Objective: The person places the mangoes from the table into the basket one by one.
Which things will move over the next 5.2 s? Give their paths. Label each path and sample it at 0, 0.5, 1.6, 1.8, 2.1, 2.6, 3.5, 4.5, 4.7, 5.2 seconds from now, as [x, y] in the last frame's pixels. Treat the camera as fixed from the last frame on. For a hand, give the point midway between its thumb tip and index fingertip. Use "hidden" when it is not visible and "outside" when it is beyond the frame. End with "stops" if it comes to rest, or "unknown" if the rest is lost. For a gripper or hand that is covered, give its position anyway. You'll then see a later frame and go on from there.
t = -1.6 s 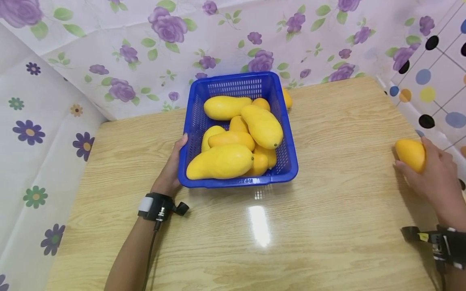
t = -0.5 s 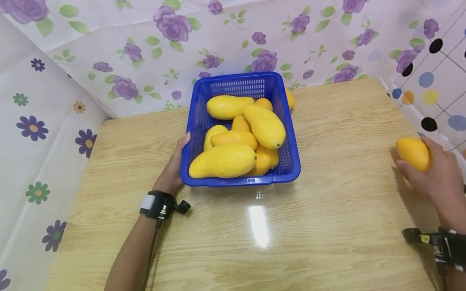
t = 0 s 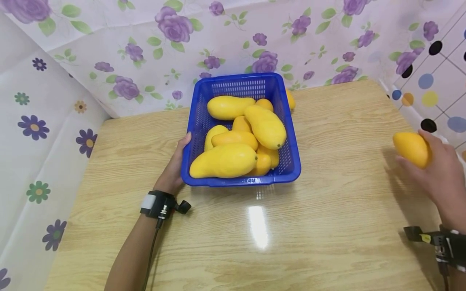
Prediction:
orange-yellow mango: [412, 149] [403, 140] [368, 122] [364, 121] [355, 120] [333, 119] [295, 119] [280, 122] [277, 123] [266, 135]
right hand: [402, 144] [392, 136] [355, 118] [350, 118] [341, 117] [318, 116] [282, 116] [267, 120] [264, 121] [253, 132]

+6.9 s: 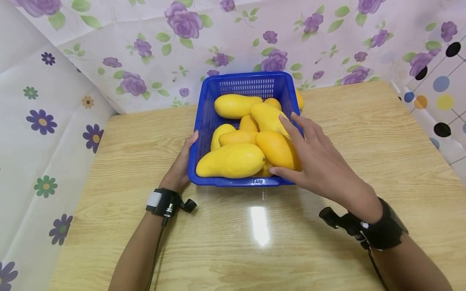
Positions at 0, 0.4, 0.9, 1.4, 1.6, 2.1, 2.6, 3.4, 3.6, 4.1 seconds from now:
right hand: [273, 144] [280, 136] [296, 116] unknown

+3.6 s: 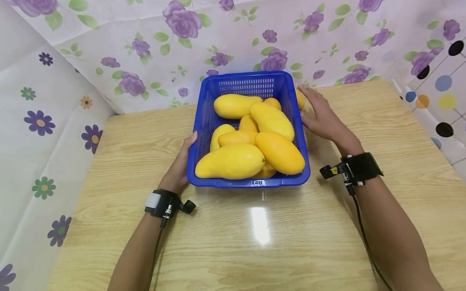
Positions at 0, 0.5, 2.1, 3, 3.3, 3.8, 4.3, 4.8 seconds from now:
orange-yellow mango: [300, 99] [299, 100] hidden hidden [297, 96] [298, 93] [301, 88] [306, 83]

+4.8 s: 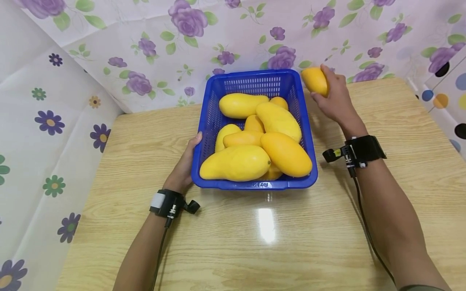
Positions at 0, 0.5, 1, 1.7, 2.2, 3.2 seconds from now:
orange-yellow mango: [315, 82] [318, 74] [312, 69] [291, 80] [278, 93] [264, 117]
right hand: [312, 80] [316, 72] [310, 68] [287, 79] [274, 93] [261, 114]

